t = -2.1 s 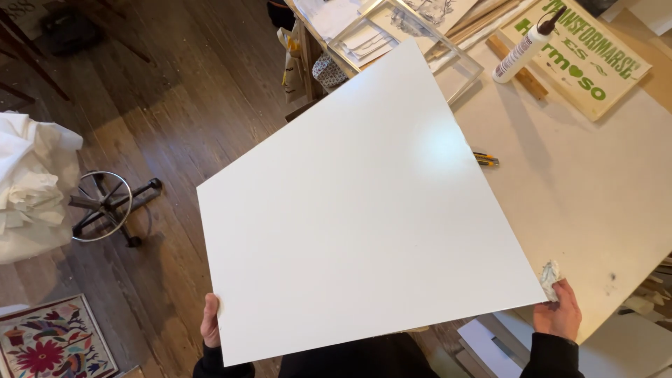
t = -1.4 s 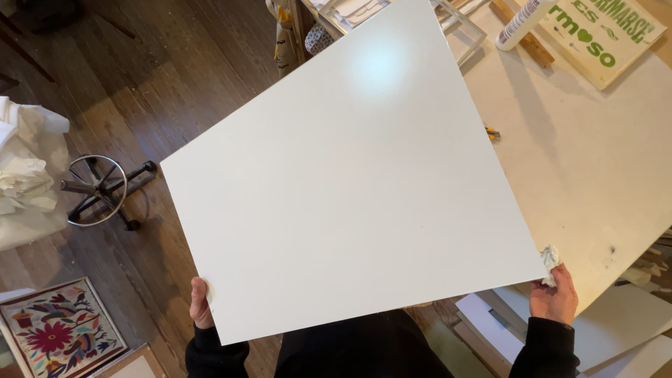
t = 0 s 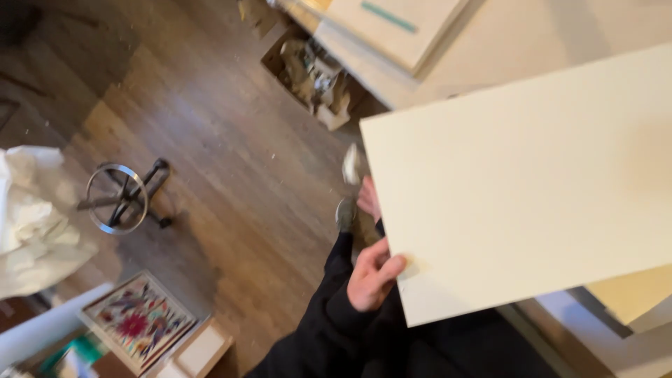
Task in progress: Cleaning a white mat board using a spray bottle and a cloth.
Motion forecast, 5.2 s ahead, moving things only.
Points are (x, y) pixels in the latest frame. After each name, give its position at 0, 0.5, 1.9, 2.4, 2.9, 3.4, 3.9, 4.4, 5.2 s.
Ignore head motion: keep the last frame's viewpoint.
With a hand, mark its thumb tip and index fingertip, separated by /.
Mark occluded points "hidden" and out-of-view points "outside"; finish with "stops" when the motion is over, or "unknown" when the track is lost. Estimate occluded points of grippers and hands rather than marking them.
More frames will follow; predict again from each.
white mat board: (530, 184) (203, 77) (291, 126) (288, 305) (293, 327) (282, 328) (291, 333) (296, 328) (308, 305)
yellow and black utility knife: (503, 107) (503, 107) (499, 209) (414, 262) (436, 255) (428, 257) (451, 276) (419, 259) (400, 249)
left hand: (395, 257)/(411, 236) (155, 208)/(167, 185) (301, 300)/(302, 282) (239, 211)/(212, 176) (305, 217)/(251, 221) (285, 217)/(239, 221) (301, 219)/(251, 221) (316, 214)/(262, 217) (314, 193)/(272, 194)
right hand: (438, 232)/(444, 219) (503, 122)/(528, 91) (432, 216)/(431, 196) (372, 276)/(372, 271) (445, 251)/(423, 229) (447, 270)/(430, 224) (463, 266)/(440, 243) (435, 239)/(410, 228) (402, 222)/(379, 224)

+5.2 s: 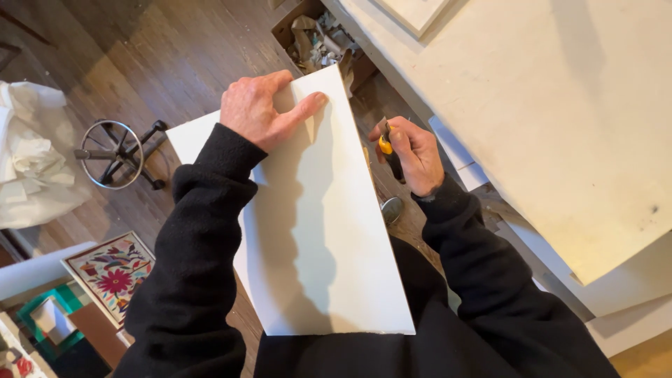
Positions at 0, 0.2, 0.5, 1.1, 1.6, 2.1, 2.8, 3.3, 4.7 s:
yellow and black utility knife: (391, 152) (394, 156) (387, 150) (378, 160) (377, 163) (379, 166) (380, 167) (379, 171) (383, 176)
left hand: (322, 98)/(284, 104) (325, 98)/(288, 103) (336, 101)/(293, 105) (331, 105)/(291, 107) (330, 106)/(291, 107) (334, 107)/(294, 107) (335, 110)/(293, 111) stops
right hand: (394, 129)/(374, 140) (404, 126)/(377, 144) (399, 131)/(372, 146) (371, 129)/(347, 120) (368, 136)/(352, 139) (370, 140)/(354, 127) (372, 148)/(363, 127) (366, 157)/(371, 132) (388, 159)/(366, 158)

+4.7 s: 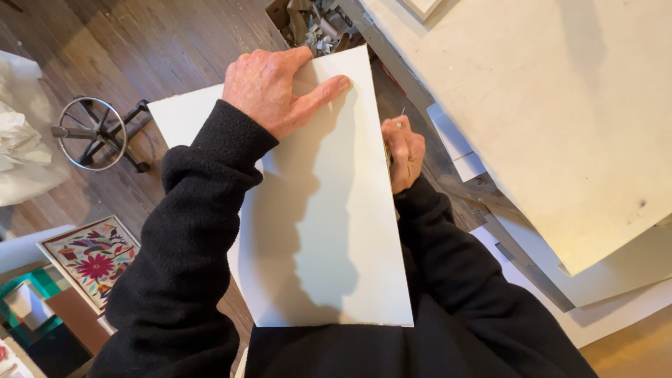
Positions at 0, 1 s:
white mat board: (302, 189) (559, 175)
yellow and black utility knife: (388, 158) (465, 316)
left hand: (344, 82)/(294, 83) outside/(671, 165)
right hand: (395, 139)/(371, 138) (473, 306)/(455, 305)

